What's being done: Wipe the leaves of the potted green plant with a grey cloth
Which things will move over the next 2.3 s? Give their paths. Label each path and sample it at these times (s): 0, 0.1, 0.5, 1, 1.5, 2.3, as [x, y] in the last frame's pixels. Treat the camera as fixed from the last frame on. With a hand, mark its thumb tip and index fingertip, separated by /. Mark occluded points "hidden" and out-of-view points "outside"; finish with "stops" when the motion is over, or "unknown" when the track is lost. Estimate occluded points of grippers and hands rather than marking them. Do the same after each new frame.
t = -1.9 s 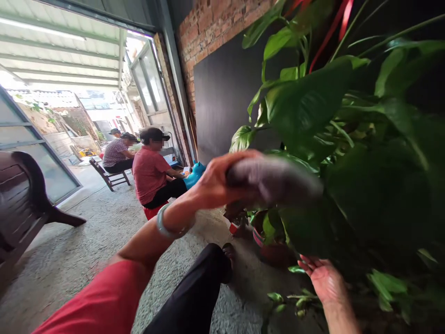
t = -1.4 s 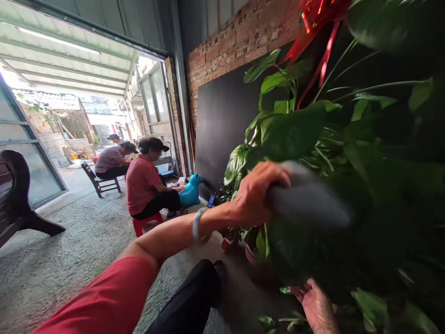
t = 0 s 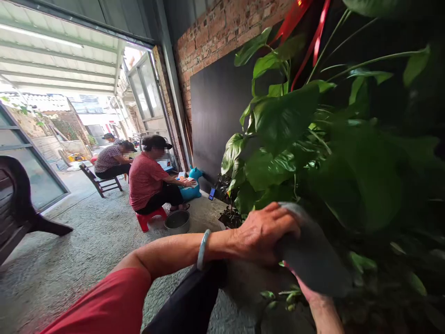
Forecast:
grey cloth with yellow-green underside: [313, 252] [310, 234] [251, 240] [256, 303] [284, 295] [262, 315]
left hand: [284, 253]/[296, 242] [281, 247]/[288, 233] [248, 248]/[242, 235] [253, 264]/[256, 251] [253, 274]/[256, 258] [237, 292]/[252, 275]

